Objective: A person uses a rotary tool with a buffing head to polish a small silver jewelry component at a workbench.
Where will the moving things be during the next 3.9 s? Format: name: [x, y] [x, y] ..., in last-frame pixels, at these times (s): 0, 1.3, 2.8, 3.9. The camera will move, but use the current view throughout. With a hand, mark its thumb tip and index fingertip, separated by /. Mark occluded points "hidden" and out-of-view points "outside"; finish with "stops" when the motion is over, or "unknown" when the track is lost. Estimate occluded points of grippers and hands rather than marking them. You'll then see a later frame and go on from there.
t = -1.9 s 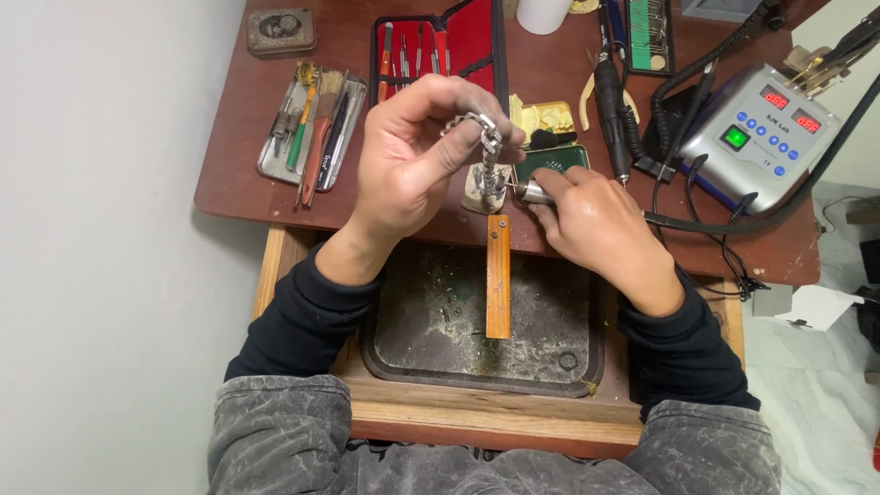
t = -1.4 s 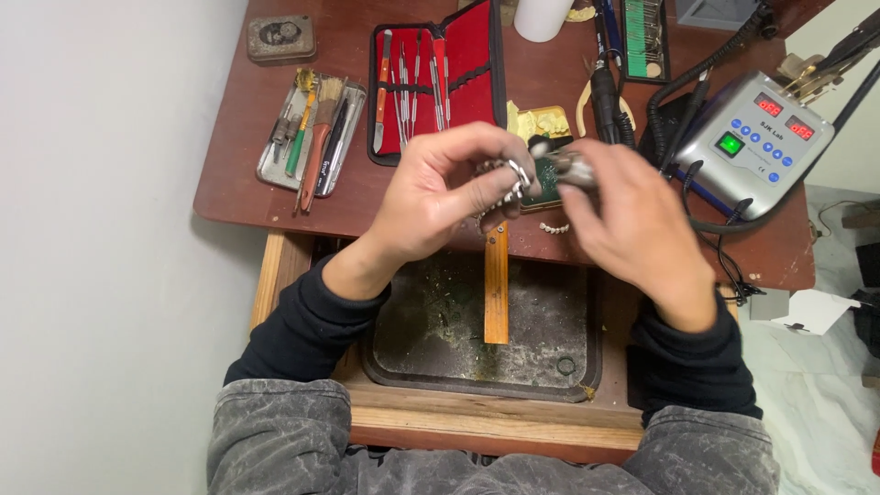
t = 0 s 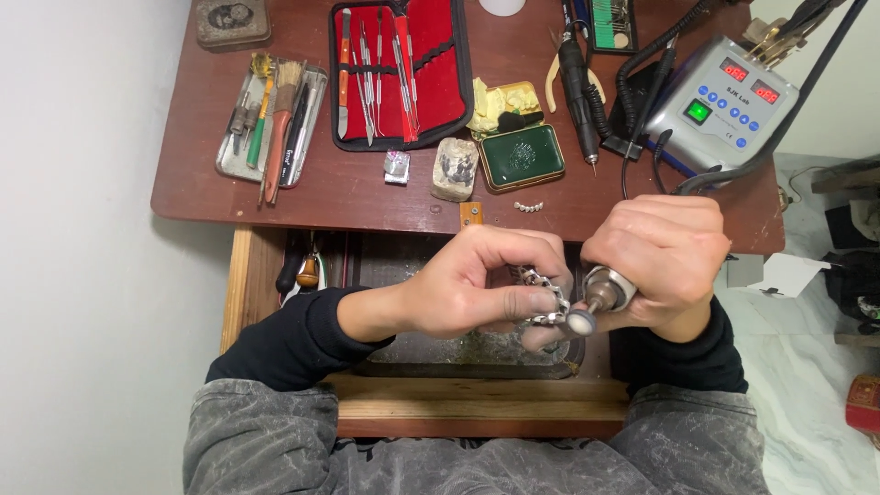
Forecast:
right hand: [564, 331]/[596, 263] [565, 335]/[599, 269] [548, 321]/[601, 272] [558, 313]/[604, 271]

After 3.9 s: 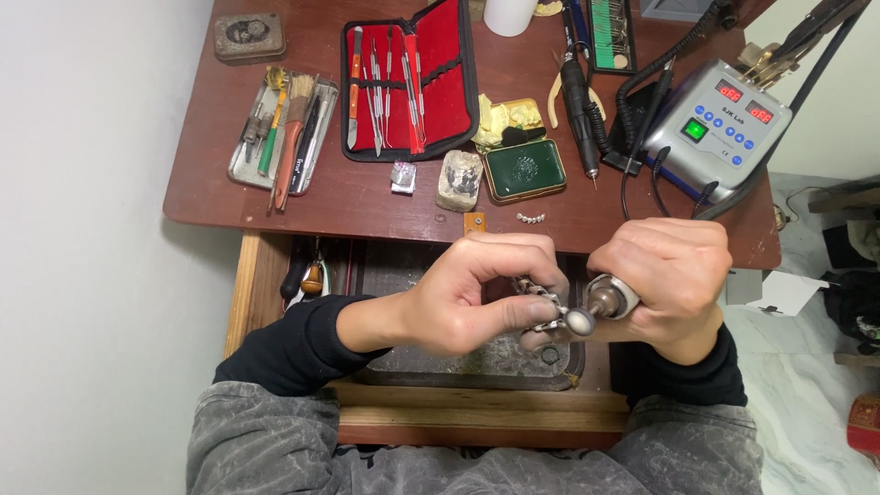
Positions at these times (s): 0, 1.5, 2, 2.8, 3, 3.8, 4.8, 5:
silver chain bracelet: [551, 305] [552, 304] [553, 309] [554, 310] [553, 311] [547, 263] [554, 266] [566, 279]
rotary handpiece with buffing head: [608, 297] [607, 296] [608, 300] [624, 310] [622, 309] [613, 317] [628, 335] [635, 337]
left hand: [555, 306]/[561, 306] [554, 304]/[562, 307] [555, 311]/[562, 314] [551, 310]/[559, 316] [550, 315]/[560, 318] [543, 262]/[552, 251] [553, 263]/[556, 249] [552, 264]/[568, 259]
right hand: [561, 318]/[604, 279] [554, 331]/[601, 279] [561, 328]/[599, 281] [576, 342]/[609, 285] [572, 340]/[606, 284] [546, 311]/[564, 255] [563, 290]/[577, 263] [567, 294]/[586, 274]

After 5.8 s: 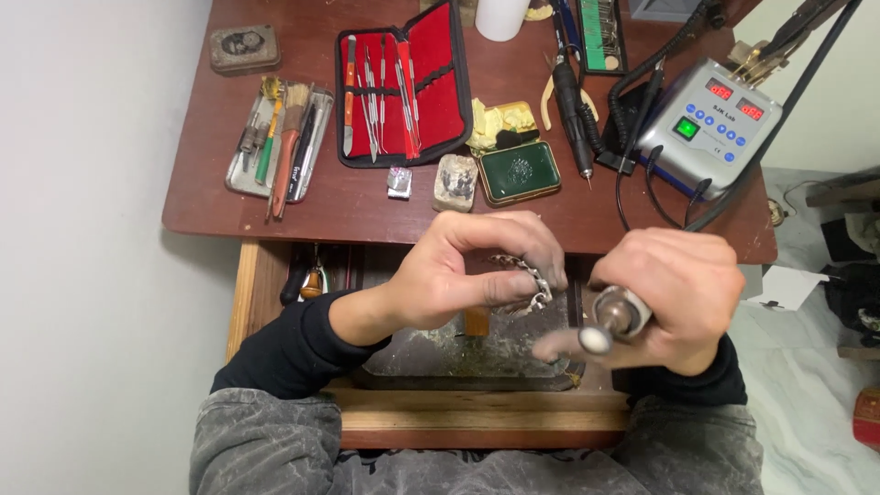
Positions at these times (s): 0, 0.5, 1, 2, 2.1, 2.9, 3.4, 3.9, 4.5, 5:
silver chain bracelet: [535, 282] [548, 301] stops
rotary handpiece with buffing head: [622, 312] [602, 302] [598, 299] [598, 299] [598, 297] [598, 302] [599, 300] [597, 294] [612, 304] [600, 297]
left hand: [535, 288]/[554, 281] [546, 307]/[560, 303] [546, 313]/[560, 312] [551, 305]/[558, 307] [552, 303]/[559, 305] [544, 306]/[554, 309] [548, 312]/[553, 314] [544, 303]/[548, 306] [545, 310]/[550, 312] [544, 308]/[548, 314]
right hand: [534, 353]/[598, 288] [553, 335]/[591, 282] [552, 324]/[587, 282] [532, 323]/[579, 288] [532, 326]/[578, 285] [538, 328]/[589, 284] [534, 334]/[588, 284] [531, 333]/[588, 275] [541, 330]/[600, 285] [514, 347]/[585, 283]

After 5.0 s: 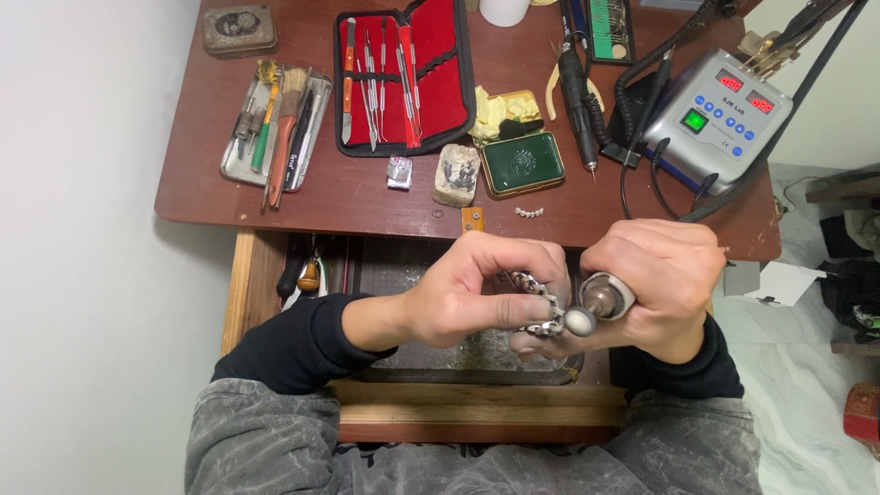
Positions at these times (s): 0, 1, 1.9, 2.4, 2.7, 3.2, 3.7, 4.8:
right hand: [516, 345]/[590, 280] [541, 327]/[596, 281] [523, 347]/[600, 282] [513, 341]/[589, 283] [520, 349]/[590, 285] [553, 332]/[595, 286] [542, 333]/[595, 282] [522, 343]/[590, 280]

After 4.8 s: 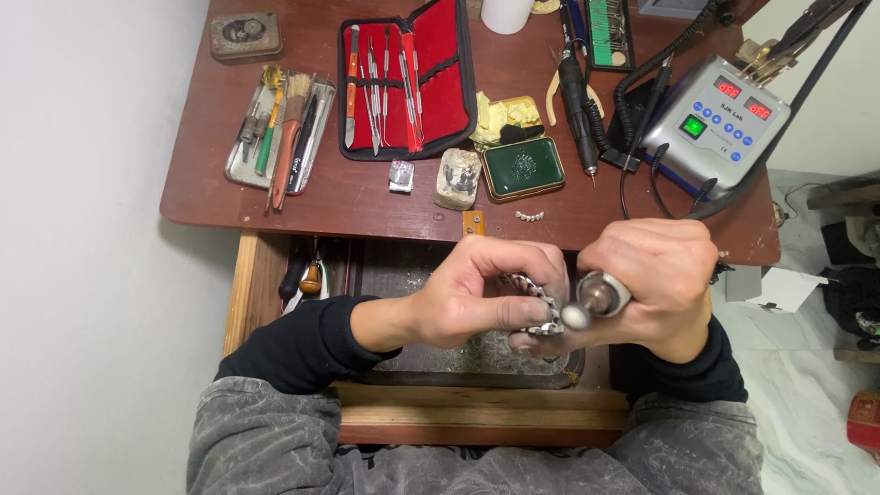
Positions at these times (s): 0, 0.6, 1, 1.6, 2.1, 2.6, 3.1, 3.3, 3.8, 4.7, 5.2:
silver chain bracelet: [547, 302] [543, 276] [554, 269] [561, 266] [552, 266] [548, 304] stops
rotary handpiece with buffing head: [601, 294] [629, 324] [619, 324] [639, 324] [617, 334] [614, 297] [603, 298] [603, 302] [600, 291] [600, 301] [603, 291]
left hand: [548, 310]/[556, 309] [543, 285]/[556, 277] [540, 264]/[547, 250] [561, 273]/[566, 254] [533, 245]/[547, 243] [544, 307]/[564, 300] [548, 314]/[555, 312] [552, 311]/[559, 313] [555, 306]/[559, 311] [558, 304]/[556, 309] [544, 308]/[553, 311]
right hand: [521, 344]/[588, 282] [559, 328]/[584, 281] [558, 298]/[570, 249] [572, 274]/[588, 266] [554, 282]/[571, 266] [531, 344]/[601, 271] [551, 329]/[591, 278] [552, 336]/[590, 281] [523, 344]/[587, 276] [536, 341]/[577, 285] [517, 346]/[588, 276]

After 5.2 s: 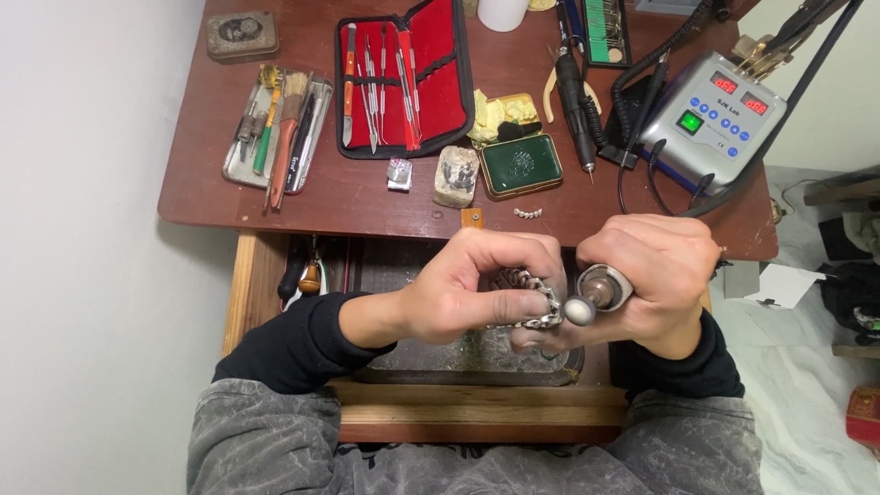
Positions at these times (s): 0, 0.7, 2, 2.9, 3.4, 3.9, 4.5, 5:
right hand: [517, 342]/[587, 271] [531, 335]/[572, 282] [528, 343]/[598, 274] [537, 342]/[579, 281] [545, 333]/[581, 280] [545, 339]/[574, 282] [548, 338]/[596, 277] [512, 349]/[586, 276]

